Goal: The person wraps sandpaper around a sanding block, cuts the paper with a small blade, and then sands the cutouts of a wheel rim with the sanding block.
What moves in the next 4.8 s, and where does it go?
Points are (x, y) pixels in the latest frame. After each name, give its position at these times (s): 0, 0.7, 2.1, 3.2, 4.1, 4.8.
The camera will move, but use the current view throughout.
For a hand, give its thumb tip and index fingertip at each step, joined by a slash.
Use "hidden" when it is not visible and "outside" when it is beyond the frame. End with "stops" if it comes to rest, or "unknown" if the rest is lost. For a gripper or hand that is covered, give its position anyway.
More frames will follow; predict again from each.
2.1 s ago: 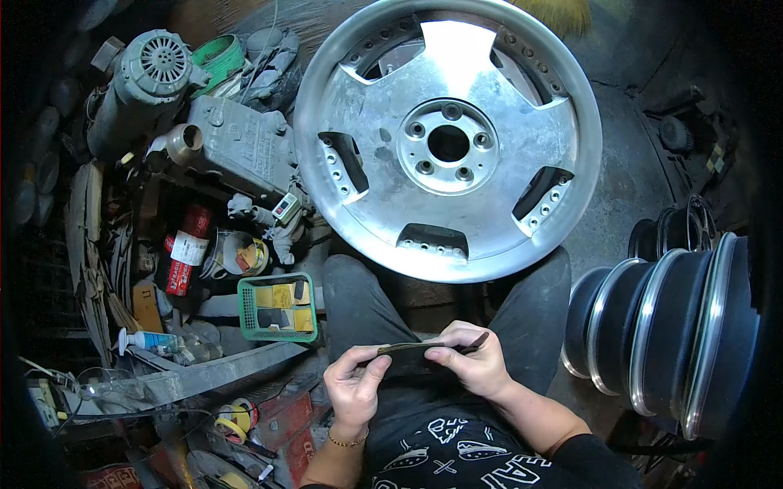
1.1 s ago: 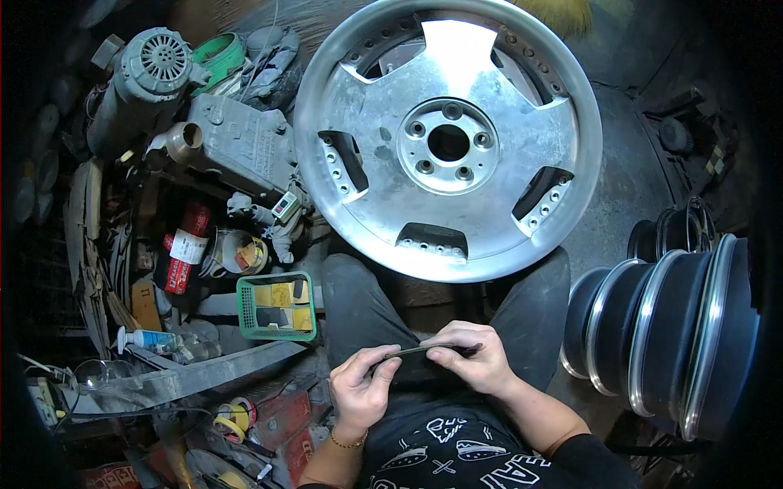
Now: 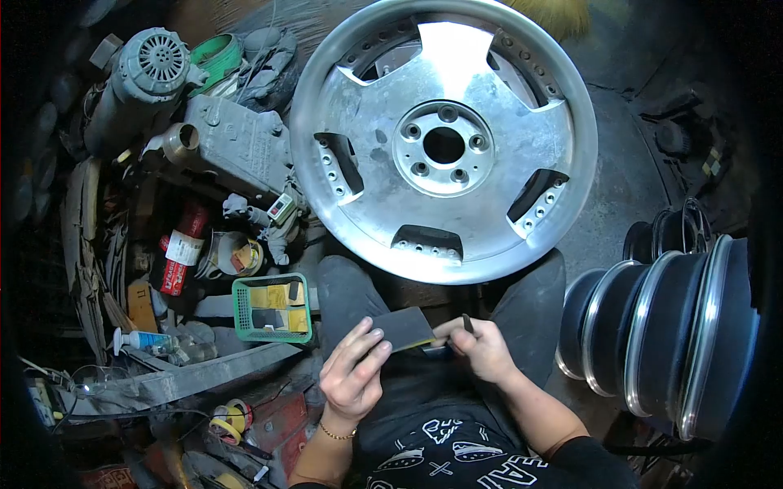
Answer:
stack of yellow-backed sandpaper: (403, 329) (411, 352) (400, 349) (416, 344) (414, 344) (409, 333)
small metal blade: (467, 325) (457, 354) (463, 353) (462, 337) (476, 344) (439, 358)
left hand: (377, 356)/(384, 342) (386, 359)/(383, 347) (396, 360)/(390, 349) (407, 372)/(415, 368) (401, 354)/(397, 350) (402, 356)/(394, 346)
right hand: (444, 334)/(434, 334) (430, 364)/(429, 353) (427, 354)/(428, 342) (441, 347)/(427, 360) (445, 343)/(442, 339) (437, 345)/(444, 342)

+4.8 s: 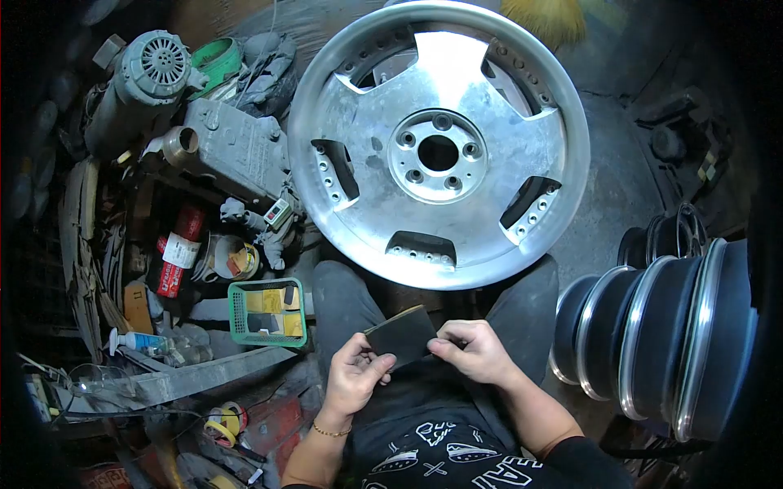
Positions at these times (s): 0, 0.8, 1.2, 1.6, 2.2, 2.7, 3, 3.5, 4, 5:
stack of yellow-backed sandpaper: (401, 336) (375, 330) (385, 352) (389, 382) (392, 440) (394, 446) (394, 447) (397, 451) (401, 449) (416, 425)
small metal blade: (431, 361) (394, 372) (412, 377) (429, 381) (432, 443) hidden hidden hidden (431, 437) hidden
left hand: (394, 359)/(387, 349) (361, 326)/(361, 300) (383, 358)/(363, 318) (399, 392)/(405, 389) (401, 450)/(402, 448) (401, 457)/(405, 443) (402, 456)/(406, 443) (405, 459)/(406, 451) (407, 457)/(406, 453) (400, 438)/(392, 427)
right hand: (429, 349)/(436, 346) (406, 374)/(408, 375) (420, 347)/(412, 342) (422, 388)/(413, 377) (437, 449)/(433, 446) (437, 451)/(427, 447) (431, 451)/(423, 444) (437, 453)/(427, 445) (437, 443)/(430, 437) (448, 417)/(439, 393)

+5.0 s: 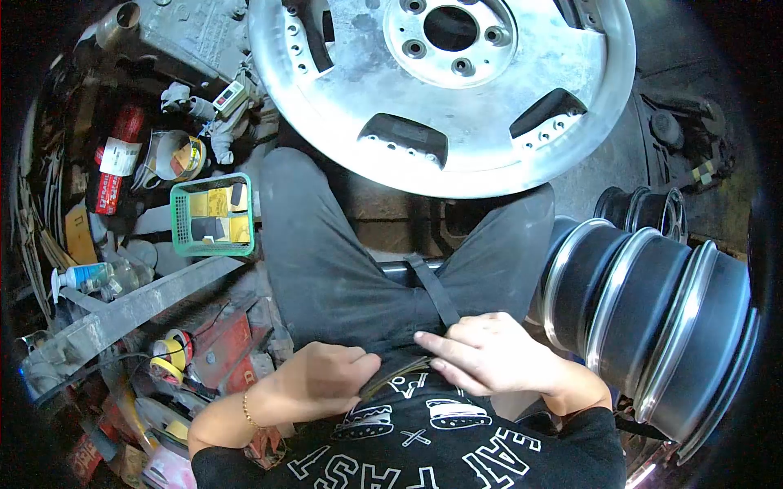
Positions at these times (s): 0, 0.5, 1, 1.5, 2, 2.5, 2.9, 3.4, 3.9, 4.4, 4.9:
stack of yellow-backed sandpaper: (391, 374) (368, 349) (381, 392) (375, 418) (374, 418) (374, 417) (374, 415) (377, 350) (382, 304) (382, 293) (432, 313)
small metal blade: hidden hidden hidden hidden hidden hidden hidden (427, 333) (456, 287) (452, 290) (435, 259)
left hand: (372, 391)/(362, 377) (384, 374)/(401, 303) (381, 399)/(387, 386) (371, 421)/(383, 404) (366, 423)/(379, 406) (373, 423)/(383, 407) (377, 421)/(382, 408) (398, 371)/(399, 373) (392, 314)/(385, 261) (421, 332)/(388, 254) (457, 365)/(436, 264)
right hand: (435, 370)/(425, 336) (389, 357)/(386, 358) (411, 394)/(403, 385) (417, 408)/(412, 397) (418, 411)/(405, 396) (412, 409)/(396, 394) (412, 404)/(401, 390) (402, 359)/(409, 329) (457, 306)/(470, 297) (437, 316)/(426, 309) (445, 305)/(405, 279)

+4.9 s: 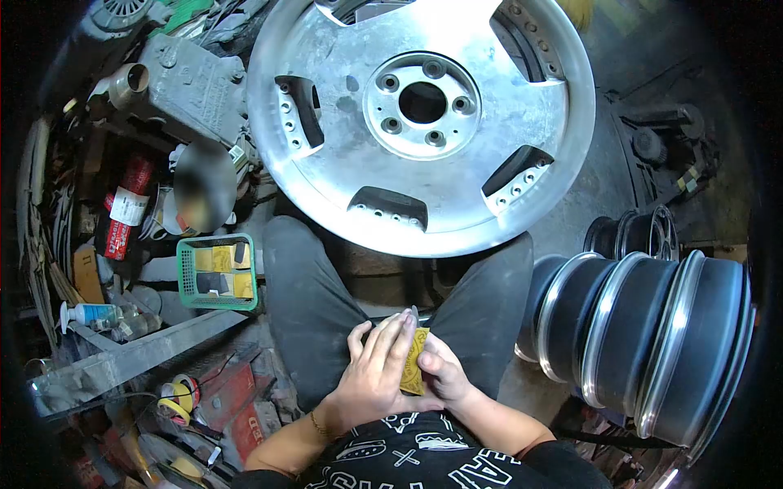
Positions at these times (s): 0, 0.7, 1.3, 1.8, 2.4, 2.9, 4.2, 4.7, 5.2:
stack of yellow-backed sandpaper: (414, 361) (407, 360) (410, 357) (406, 355) (311, 348) (236, 281) (243, 279) stops
small metal blade: (415, 315) (416, 317) (420, 315) (418, 315) (394, 316) (407, 302) (403, 299) (403, 299) (397, 295)
left hand: (439, 404)/(413, 321) (418, 397)/(404, 351) (416, 392)/(405, 349) (413, 385)/(390, 358) (307, 389)/(316, 342) (245, 281)/(225, 284) (250, 287)/(236, 274) (247, 287)/(228, 277) (206, 296)/(207, 272)
right hand: (423, 353)/(391, 333) (435, 353)/(387, 329) (434, 341)/(393, 331) (436, 335)/(395, 332) (374, 336)/(372, 318) (398, 312)/(401, 304) (393, 306)/(398, 299) (393, 307)/(396, 299) (387, 303)/(390, 293)

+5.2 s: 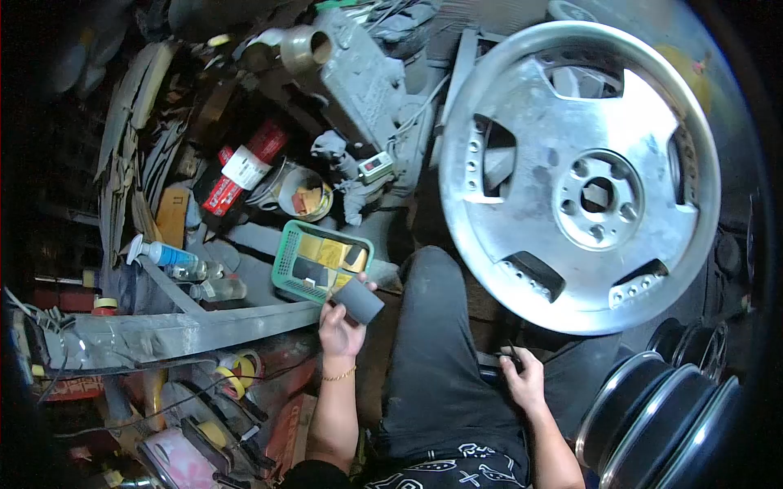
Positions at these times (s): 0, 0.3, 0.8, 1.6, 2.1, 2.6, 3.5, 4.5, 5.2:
single sandpaper sheet: (357, 301) (464, 340) (497, 366) (495, 364) (495, 364) (497, 366) (495, 369) (497, 363) (495, 357)
left hand: (343, 306)/(345, 279) (457, 365)/(457, 345) (493, 371)/(489, 345) (490, 364)/(487, 342) (490, 364)/(487, 344) (492, 361)/(489, 348) (490, 362)/(488, 358) stops
right hand: (504, 359)/(506, 350) (499, 374)/(500, 359) (505, 367)/(503, 360) (504, 362)/(500, 358) stops

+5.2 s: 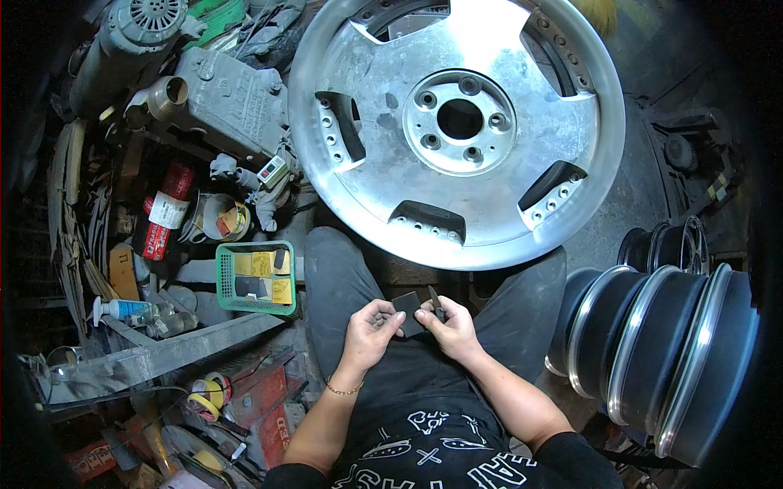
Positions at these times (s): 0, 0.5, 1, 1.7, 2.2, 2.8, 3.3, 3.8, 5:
small metal blade: (436, 303) (434, 304) (433, 305) (422, 317) stops
single sandpaper sheet: (407, 313) (405, 310) (401, 309) (400, 335) (402, 339) (406, 336) stops
right hand: (418, 313)/(419, 314) (417, 316)/(419, 316) (416, 317)/(419, 317) (406, 333)/(413, 328) (409, 334)/(414, 330) stops

